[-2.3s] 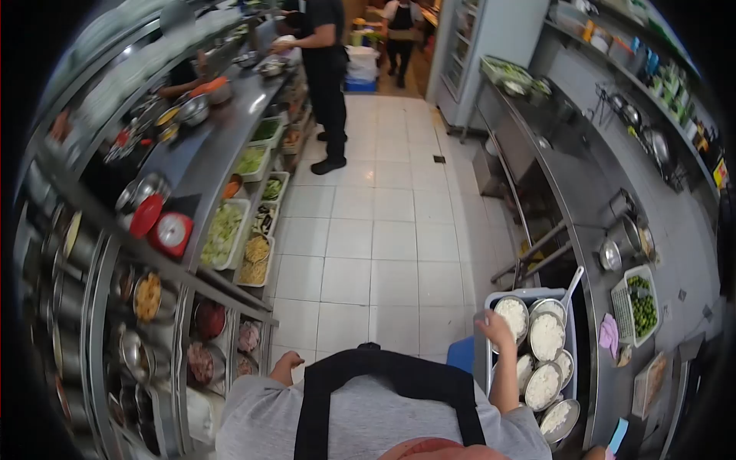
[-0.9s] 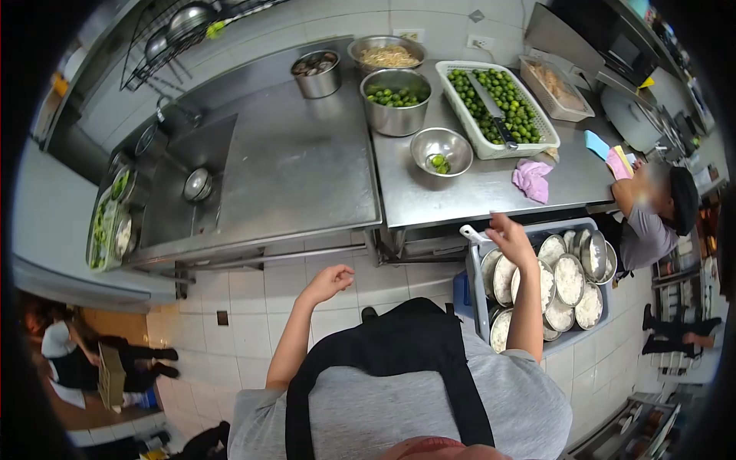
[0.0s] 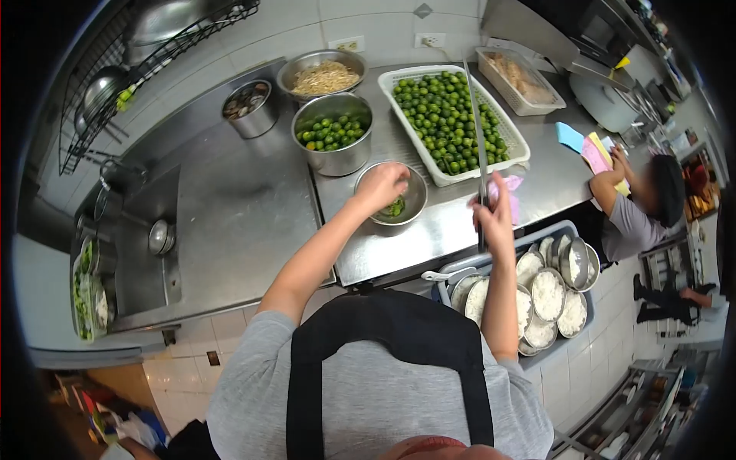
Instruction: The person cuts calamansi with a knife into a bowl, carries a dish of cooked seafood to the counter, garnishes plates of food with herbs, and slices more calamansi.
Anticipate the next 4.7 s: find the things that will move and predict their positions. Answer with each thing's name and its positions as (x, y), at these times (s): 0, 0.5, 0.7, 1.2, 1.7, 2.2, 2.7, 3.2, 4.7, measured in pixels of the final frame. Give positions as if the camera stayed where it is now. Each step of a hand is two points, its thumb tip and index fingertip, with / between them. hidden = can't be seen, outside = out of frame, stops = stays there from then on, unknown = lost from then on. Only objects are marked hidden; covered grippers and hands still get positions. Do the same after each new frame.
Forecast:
long kitchen knife with black handle: (481, 161) (483, 229) (490, 226) (464, 206) (374, 174) (233, 255) (241, 255) (307, 224) (497, 181)
small green calamansi: hidden hidden hidden (416, 205) (354, 199) (271, 244) (280, 240) (305, 212) hidden
left hand: (403, 186)/(406, 176) (456, 164)/(462, 164) (463, 162)/(470, 152) (412, 203)/(421, 192) (342, 202)/(351, 187) (269, 253)/(266, 242) (269, 245)/(275, 238) (298, 222)/(298, 211) (446, 142)/(448, 134)
right hand: (475, 203)/(495, 172) (460, 287)/(491, 256) (459, 288)/(489, 259) (438, 273)/(466, 237) (394, 217)/(395, 194) (292, 271)/(278, 235) (305, 271)/(289, 228) (362, 255)/(360, 212) (492, 229)/(488, 212)

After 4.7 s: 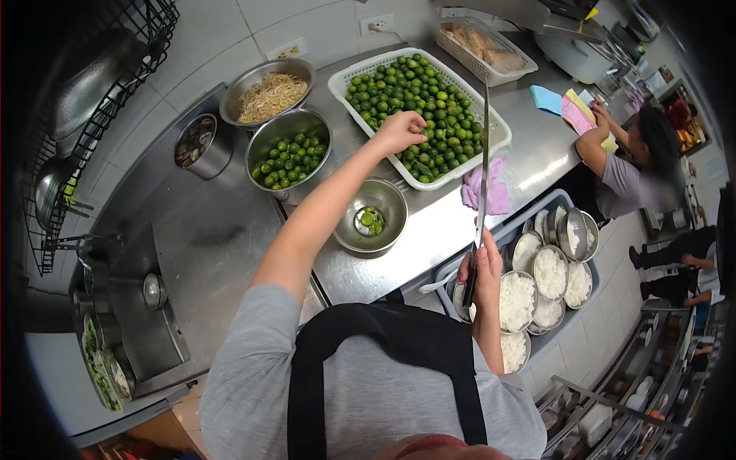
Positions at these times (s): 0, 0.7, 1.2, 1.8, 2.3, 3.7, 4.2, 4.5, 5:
long kitchen knife with black handle: (483, 195) (344, 223) (356, 204) (375, 211) (388, 180) (357, 182) (340, 204) (343, 195) (381, 181)
small green calamansi: hidden (376, 231) hidden hidden (374, 206) (370, 206) (380, 215) (380, 213) (376, 209)
left hand: (417, 142)/(418, 133) (373, 238)/(371, 219) (375, 231)/(375, 216) (375, 225)/(374, 216) (365, 208)/(370, 198) (364, 208)/(365, 198) (370, 222)/(371, 204) (372, 224)/(371, 206) (372, 213)/(372, 202)
right hand: (484, 246)/(477, 221) (384, 273)/(393, 230) (389, 263)/(392, 226) (400, 254)/(391, 227) (402, 224)/(392, 202) (383, 233)/(379, 205) (378, 262)/(395, 213) (377, 256)/(390, 212) (400, 229)/(385, 206)

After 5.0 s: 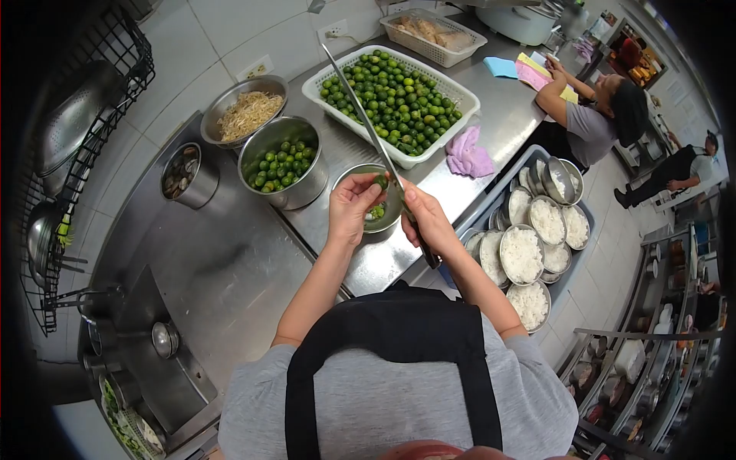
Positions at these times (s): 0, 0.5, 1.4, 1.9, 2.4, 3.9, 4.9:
long kitchen knife with black handle: (382, 152) (371, 159) (371, 185) (367, 189) (363, 171) (397, 192) (461, 193)
small green calamansi: (381, 182) (369, 190) (371, 201) (380, 203) (380, 197) hidden hidden
left hand: (378, 186)/(375, 176) (363, 190)/(360, 182) (365, 201)/(363, 192) (366, 203)/(363, 196) (374, 204)/(369, 187) (310, 148)/(299, 125) (430, 132)/(432, 118)
right hand: (410, 188)/(389, 176) (403, 200)/(391, 182) (396, 213)/(383, 196) (394, 213)/(380, 194) (398, 222)/(394, 192) (426, 238)/(425, 210) (483, 253)/(482, 226)

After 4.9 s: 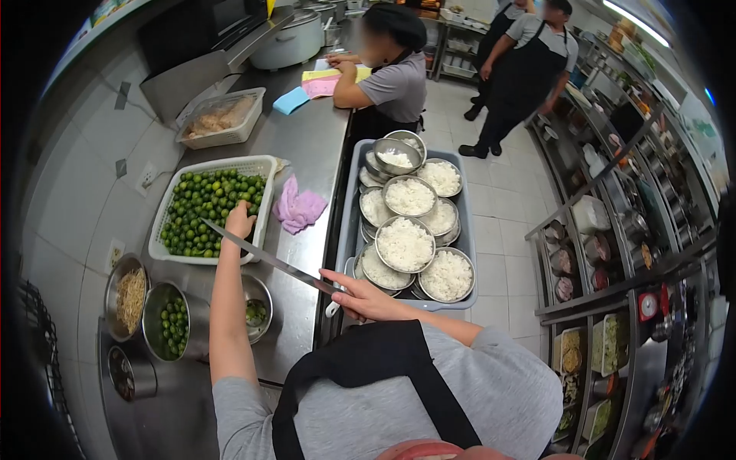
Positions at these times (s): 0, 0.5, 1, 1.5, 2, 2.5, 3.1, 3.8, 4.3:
long kitchen knife with black handle: (282, 267) (225, 274) (193, 327) (208, 307) (194, 331) (231, 327) (206, 327) (224, 288) (211, 274)
small green calamansi: hidden (235, 252) (222, 311) (226, 314) (223, 313) (208, 324) (179, 322) hidden hidden
left hand: (253, 216)/(247, 204) (228, 262)/(230, 244) (225, 318)/(215, 303) (227, 321)/(220, 308) (221, 320)/(216, 311) (209, 335)/(201, 323) (189, 330)/(172, 322) (235, 236)/(243, 231) (219, 281)/(218, 259)
right hand: (333, 298)/(323, 273) (281, 296)/(265, 263) (248, 334)/(227, 298) (242, 322)/(227, 302) (243, 337)/(225, 302) (275, 331)/(256, 298) (248, 335)/(233, 317) (274, 310)/(257, 293) (260, 306)/(245, 285)

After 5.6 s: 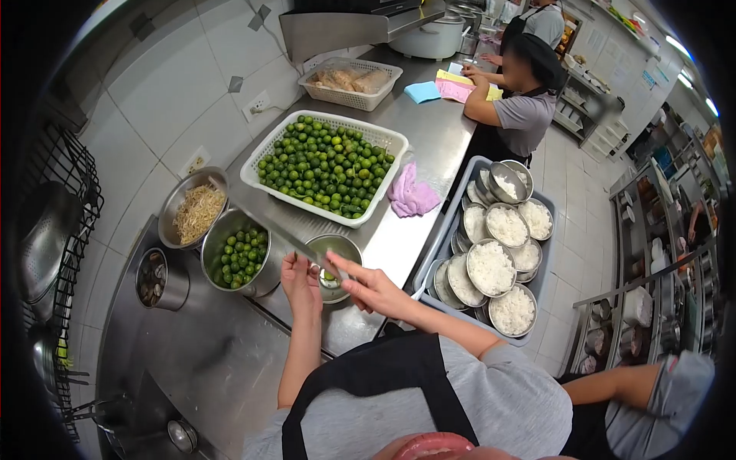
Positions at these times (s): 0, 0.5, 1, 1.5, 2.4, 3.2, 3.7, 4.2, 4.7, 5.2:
long kitchen knife with black handle: (301, 247) (280, 249) (304, 260) (304, 248) (319, 231) (330, 212) (315, 211) (289, 247) (308, 235) (285, 251)
small green calamansi: hidden hidden hidden hidden hidden hidden (338, 203) (327, 253) (311, 257) (318, 254)
left hand: (303, 255)/(299, 254) (303, 259)/(299, 251) (301, 258)/(299, 250) (317, 260)/(308, 255) (241, 239)/(231, 227) (367, 206)/(367, 201) (327, 204)/(335, 192) (326, 264)/(321, 249) (306, 262)/(305, 250) (315, 260)/(312, 253)
right hand: (342, 281)/(331, 252) (326, 279)/(319, 246) (352, 289)/(349, 251) (346, 277)/(344, 247) (352, 260)/(342, 249) (367, 249)/(356, 235) (362, 262)/(358, 225) (345, 287)/(337, 246) (342, 264)/(329, 249) (335, 282)/(329, 248)

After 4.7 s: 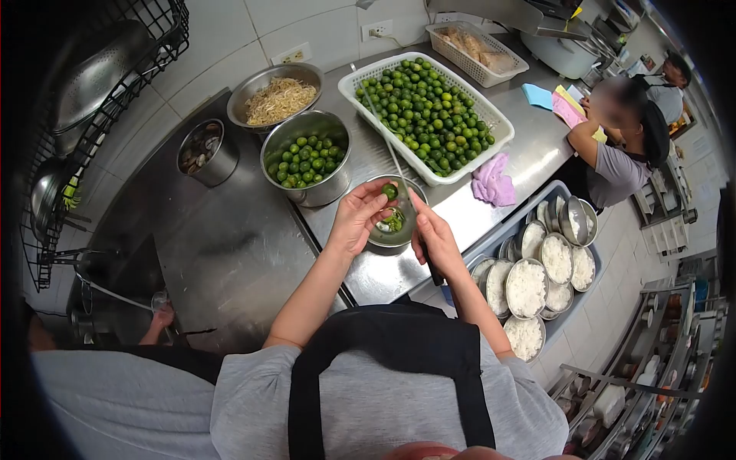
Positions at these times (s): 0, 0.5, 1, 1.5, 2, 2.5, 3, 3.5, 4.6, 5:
long kitchen knife with black handle: (398, 169) (368, 173) (387, 197) (401, 187) (425, 190) (419, 184) (430, 189) (455, 170) (376, 177) (396, 171)
small green calamansi: hidden hidden hidden hidden hidden hidden hidden (423, 166) (406, 202) (391, 197)
left hand: (383, 194)/(385, 182) (392, 197)/(391, 188) (384, 196)/(385, 183) (315, 156)/(300, 134) (428, 152)/(436, 146) (429, 152)/(432, 150) (425, 153)/(428, 147) (413, 166)/(424, 158) (399, 210)/(399, 194) (393, 207)/(381, 196)
right hand: (420, 214)/(410, 193) (405, 228)/(411, 191) (420, 243)/(430, 208) (432, 242)/(431, 212) (444, 244)/(444, 218) (442, 237)/(439, 213) (448, 241)/(444, 216) (464, 222)/(460, 196) (412, 234)/(415, 195) (406, 215)/(399, 192)

